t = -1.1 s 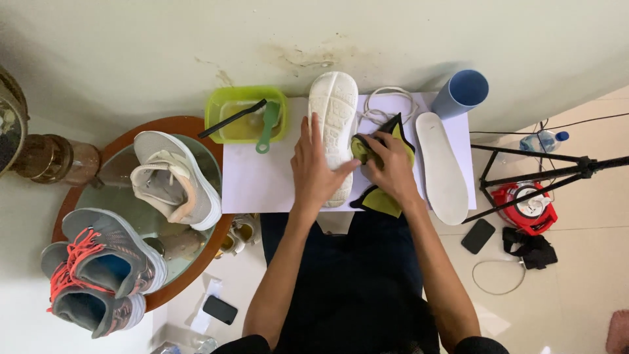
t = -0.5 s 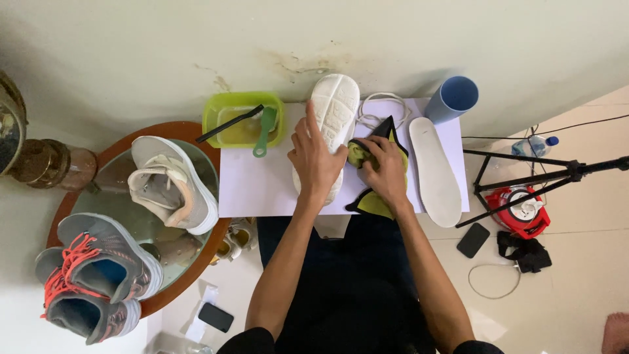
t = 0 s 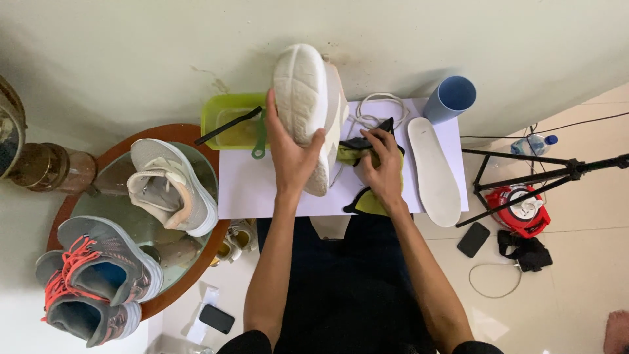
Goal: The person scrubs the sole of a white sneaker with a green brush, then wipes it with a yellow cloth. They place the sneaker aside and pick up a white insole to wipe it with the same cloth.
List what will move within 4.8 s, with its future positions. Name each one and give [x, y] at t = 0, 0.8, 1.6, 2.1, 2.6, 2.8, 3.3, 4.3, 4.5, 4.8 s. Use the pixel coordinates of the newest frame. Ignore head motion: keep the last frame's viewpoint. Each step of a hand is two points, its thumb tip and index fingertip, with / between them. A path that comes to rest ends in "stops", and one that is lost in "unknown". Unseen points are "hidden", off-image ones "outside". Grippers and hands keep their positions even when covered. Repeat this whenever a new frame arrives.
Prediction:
white and beige sneaker: [311, 118] [343, 142] [461, 174] [461, 179] [452, 170] [452, 168] [453, 159] [422, 170] [420, 170] [420, 164]
white insole: [434, 172] [434, 172] [426, 158] [424, 167] [405, 159] [405, 157] [405, 151] [362, 134] [339, 162] [314, 185]
yellow-green cloth with black trim: [374, 167] [366, 157] stops
left hand: [321, 130]/[267, 88] [317, 132]/[339, 127] [424, 154]/[415, 139] [419, 148]/[419, 128] [392, 139]/[392, 123] [392, 138]/[392, 123] [391, 133]/[391, 117] [341, 119]/[341, 99] [322, 141]/[326, 125] [299, 161]/[304, 148]
right hand: [368, 153]/[361, 129] [382, 137]/[360, 116] [482, 173]/[478, 154] [472, 182]/[469, 165] [460, 172]/[466, 154] [460, 172]/[464, 154] [457, 161]/[466, 144] [430, 165]/[443, 133] [429, 157]/[440, 133] [432, 154]/[442, 137]

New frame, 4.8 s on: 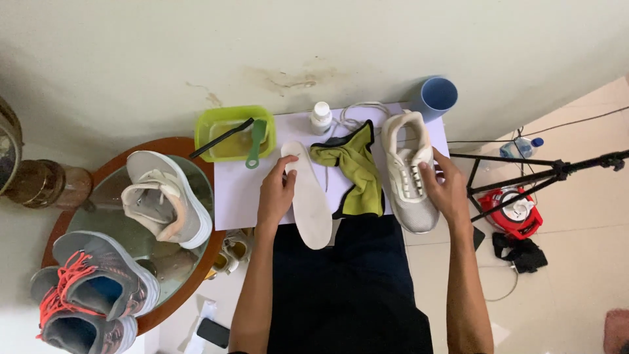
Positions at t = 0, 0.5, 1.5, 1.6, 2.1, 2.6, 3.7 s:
white insole: [308, 195] [305, 186] [285, 181] stops
left hand: [293, 172]/[298, 159] [301, 163]/[288, 144] [305, 163]/[313, 153] [305, 164]/[313, 152] [301, 165]/[310, 155] stops
right hand: [421, 161]/[429, 146] [337, 173]/[333, 148] [322, 165]/[330, 148] [328, 163]/[331, 150] [337, 157]/[336, 153] [335, 158]/[336, 156] [325, 157]/[311, 153]

